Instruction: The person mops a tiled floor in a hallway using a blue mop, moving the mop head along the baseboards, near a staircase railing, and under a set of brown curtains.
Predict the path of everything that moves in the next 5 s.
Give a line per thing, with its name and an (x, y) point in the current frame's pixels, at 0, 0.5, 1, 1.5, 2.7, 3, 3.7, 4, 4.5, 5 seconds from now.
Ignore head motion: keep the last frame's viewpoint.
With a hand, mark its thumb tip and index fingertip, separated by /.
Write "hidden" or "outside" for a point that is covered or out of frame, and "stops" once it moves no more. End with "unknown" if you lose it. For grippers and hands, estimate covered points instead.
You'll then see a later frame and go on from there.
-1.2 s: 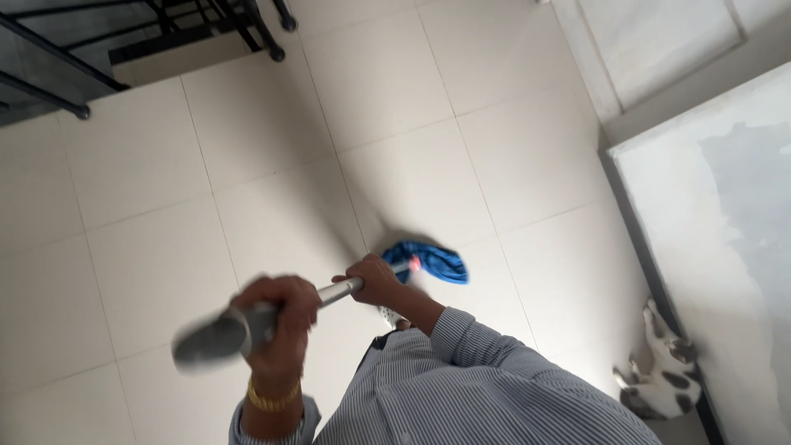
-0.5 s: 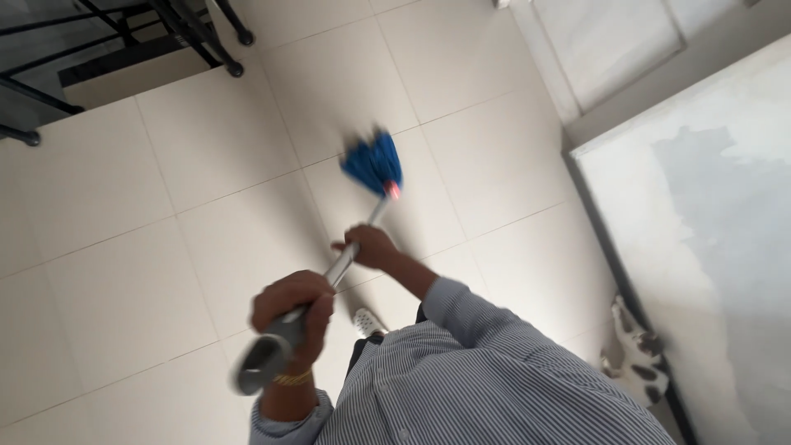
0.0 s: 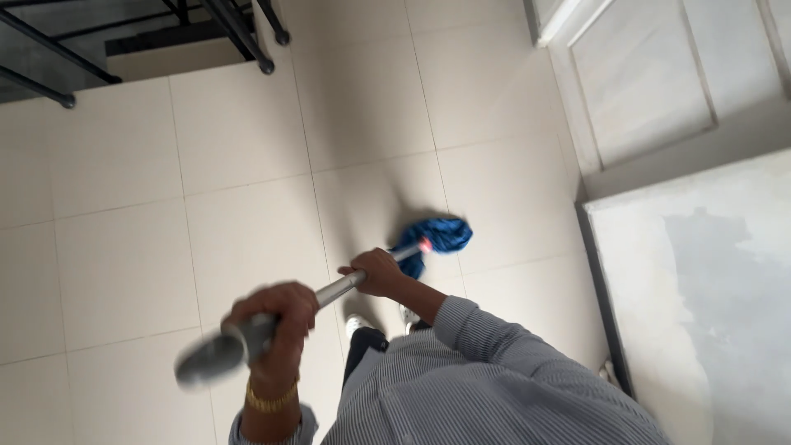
blue mop with metal handle: (356, 278) (368, 198) (374, 200) (373, 64) (366, 75) (408, 157) (475, 238) (506, 202) (621, 239) (632, 284)
left hand: (303, 304)/(301, 314) (369, 251)/(360, 254) (326, 176)/(315, 183) (399, 91)/(386, 93) (351, 94)/(349, 97) (385, 125)/(385, 127) (483, 222)/(482, 226) (536, 235)/(533, 240) (710, 219)/(702, 228) (678, 237)/(674, 237)
right hand: (349, 278)/(354, 279) (351, 206)/(368, 207) (368, 206)/(382, 218) (356, 100)/(366, 98) (342, 118)/(359, 121) (382, 178)/(396, 183) (439, 241)/(449, 252) (462, 198)/(472, 206) (561, 245)/(568, 245) (582, 294)/(583, 295)

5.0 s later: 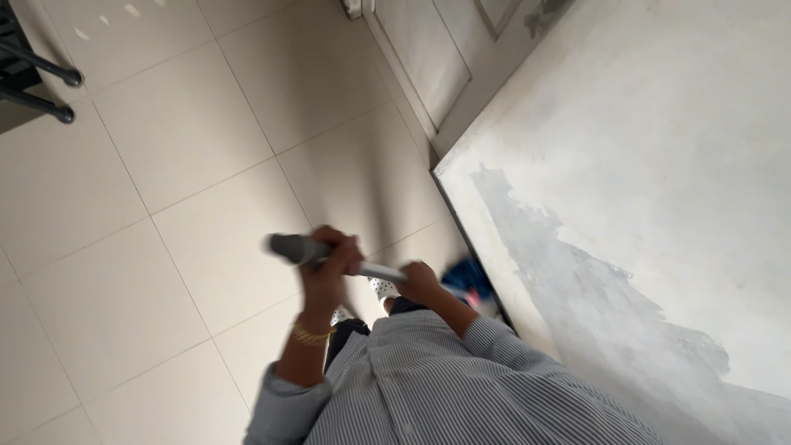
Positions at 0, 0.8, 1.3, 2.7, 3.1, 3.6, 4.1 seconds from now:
blue mop with metal handle: (395, 274) (352, 234) (425, 325) (493, 337) (426, 308) (408, 264) (428, 362)
left hand: (351, 242)/(345, 244) (308, 294)/(307, 296) (395, 289)/(389, 298) (501, 305)/(492, 312) (430, 361)/(427, 364) (423, 352)/(420, 354) (395, 344)/(388, 352)
right hand: (395, 282)/(399, 281) (336, 231)/(356, 231) (416, 324)/(426, 321) (476, 341)/(487, 351) (400, 293)/(413, 296) (370, 258)/(389, 257) (419, 349)/(425, 349)

